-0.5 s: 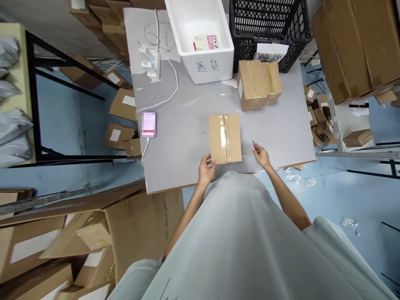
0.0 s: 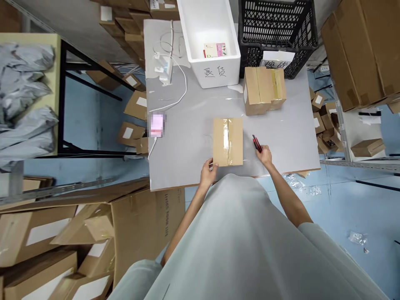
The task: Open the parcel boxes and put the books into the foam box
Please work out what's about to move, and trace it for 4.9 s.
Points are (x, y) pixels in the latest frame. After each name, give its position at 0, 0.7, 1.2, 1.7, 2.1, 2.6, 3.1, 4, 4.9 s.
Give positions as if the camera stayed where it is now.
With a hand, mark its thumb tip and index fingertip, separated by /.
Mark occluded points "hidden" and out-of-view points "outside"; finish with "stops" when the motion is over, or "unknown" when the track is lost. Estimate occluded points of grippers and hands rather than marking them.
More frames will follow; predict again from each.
taped cardboard parcel with white labels: (227, 142) (225, 143) (234, 142) stops
red and black utility knife: (258, 145) (245, 123) (254, 151) (224, 145) (222, 144) (219, 142) (221, 141) (268, 130) (269, 152)
left hand: (216, 164)/(214, 158) (214, 160)/(214, 159) (212, 151)/(212, 146) (213, 154)/(213, 152) (212, 153)/(213, 153) (212, 150)/(212, 150) (211, 150)/(211, 150) (211, 151)/(210, 151) (218, 156)/(213, 148)
right hand: (257, 150)/(259, 147) (244, 130)/(249, 129) (252, 159)/(258, 152) (230, 149)/(227, 141) (228, 145)/(225, 141) (231, 143)/(223, 140) (230, 142)/(224, 140) (264, 136)/(268, 132) (264, 146)/(254, 143)

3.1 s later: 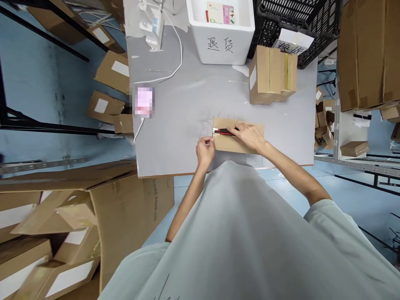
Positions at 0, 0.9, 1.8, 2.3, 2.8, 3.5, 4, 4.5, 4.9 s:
taped cardboard parcel with white labels: (238, 136) (237, 137) (237, 134) (235, 131) (234, 131) (231, 134) (235, 130) (238, 129) (236, 124)
red and black utility knife: (227, 132) (275, 124) (275, 148) stops
left hand: (211, 139)/(212, 139) (212, 140)/(210, 140) (219, 146)/(213, 137) (212, 137)/(209, 133) (209, 137)/(206, 132) unknown
right hand: (235, 133)/(228, 130) (269, 129)/(273, 126) (269, 141)/(258, 136) (264, 129)/(260, 123) (262, 129)/(255, 126) (255, 142)/(249, 143) (242, 168)/(239, 166) (243, 171)/(240, 168) (258, 151)/(253, 152)

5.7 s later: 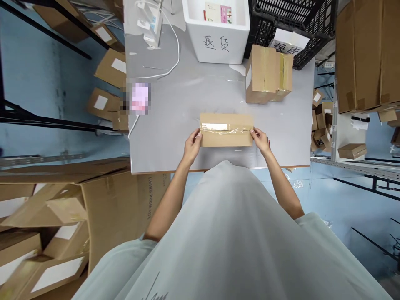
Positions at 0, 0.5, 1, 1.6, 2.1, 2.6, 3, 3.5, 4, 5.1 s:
taped cardboard parcel with white labels: (226, 130) (228, 128) (227, 135) (226, 136) (238, 131) (225, 135) (230, 135) (243, 136) (235, 138) (227, 135)
left hand: (200, 132)/(202, 129) (197, 135)/(207, 133) (205, 135)/(205, 133) (201, 137)/(206, 144) (216, 136)/(219, 137) (210, 142)/(209, 135) (213, 140)/(213, 133) (220, 138)/(217, 136) (215, 139)/(210, 133) (204, 144)/(196, 133)
right hand: (250, 129)/(248, 126) (245, 143)/(247, 130) (251, 129)/(249, 134) (240, 141)/(247, 130) (258, 137)/(262, 131) unknown

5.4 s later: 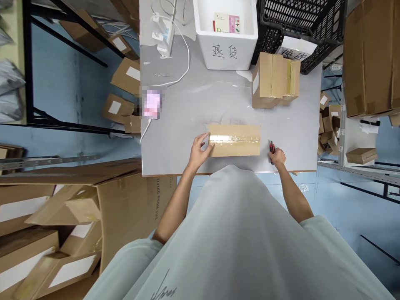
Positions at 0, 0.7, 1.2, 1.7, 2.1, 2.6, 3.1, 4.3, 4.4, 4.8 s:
red and black utility knife: (273, 151) (212, 146) (206, 145) (217, 144) (274, 140) (268, 142) (249, 144) (264, 144) (273, 145) (293, 142)
left hand: (213, 144)/(210, 133) (214, 150)/(213, 139) (213, 150)/(213, 138) (213, 149)/(211, 137) (213, 147)/(209, 137) (222, 154)/(219, 142) (222, 160)/(221, 145) (225, 160)/(221, 146) (224, 160)/(220, 147) (223, 156)/(220, 145)
right hand: (271, 153)/(274, 151) (224, 149)/(227, 144) (223, 144)/(220, 143) (229, 144)/(226, 146) (267, 142)/(260, 143) (257, 149)/(258, 142) (245, 149)/(237, 146) (259, 146)/(255, 147) (266, 147)/(260, 147) (281, 146)/(276, 142)

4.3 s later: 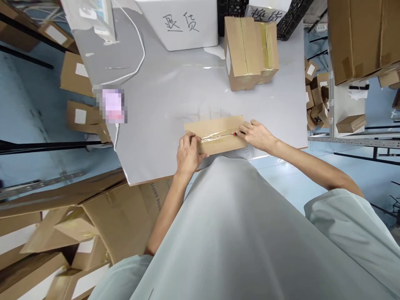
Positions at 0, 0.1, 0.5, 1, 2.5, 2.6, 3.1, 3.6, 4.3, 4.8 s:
taped cardboard parcel with white labels: (215, 136) (215, 136) (213, 133) (214, 133) (212, 133) (212, 134) (214, 133) (192, 137) (198, 141) (204, 141)
red and black utility knife: (241, 133) (249, 132) (264, 128) (253, 137) (248, 135) (249, 136) (258, 148) (248, 149) (234, 141) (243, 147)
left hand: (210, 154)/(202, 140) (209, 154)/(201, 141) (207, 150)/(201, 138) (227, 133)/(230, 113) (226, 134)/(220, 120) (226, 134)/(221, 121) (229, 132)/(224, 118) (172, 123)/(156, 124) (179, 144)/(175, 143) (221, 144)/(224, 127)
right hand: (243, 134)/(238, 135) (250, 133)/(245, 134) (267, 129)/(261, 125) (255, 133)/(249, 131) (249, 136)/(244, 130) (250, 138)/(245, 131) (260, 151)/(253, 145) (249, 145)/(244, 143) (233, 136)/(231, 135) (244, 144)/(239, 140)

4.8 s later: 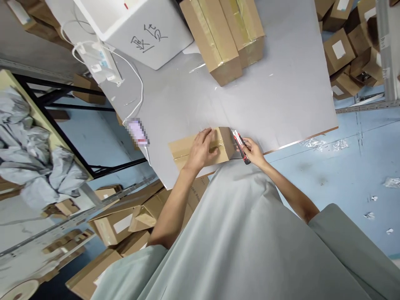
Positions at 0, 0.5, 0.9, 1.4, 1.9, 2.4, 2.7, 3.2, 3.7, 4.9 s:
taped cardboard parcel with white labels: (202, 148) (199, 148) (200, 148) (200, 149) (200, 148) (201, 149) (201, 150) (202, 153) (204, 156) (217, 145)
red and black utility knife: (241, 147) (234, 147) (232, 144) (234, 148) (239, 149) (235, 146) (236, 147) (260, 132) (258, 130) hidden
left hand: (217, 148)/(216, 129) (213, 145)/(209, 131) (214, 146)/(209, 133) (215, 146)/(210, 133) (210, 144)/(207, 130) (211, 144)/(209, 130) (213, 146)/(211, 132) (217, 149)/(213, 134) (182, 167)/(175, 158) (204, 157)/(196, 149)
right hand: (239, 144)/(237, 139) (234, 148)/(230, 142) (232, 145)/(227, 138) (235, 149)/(229, 142) (240, 151)/(235, 143) (237, 147)/(231, 141) (237, 149)/(231, 144) (261, 133)/(260, 132) (260, 128)/(259, 125) (199, 151)/(194, 144)

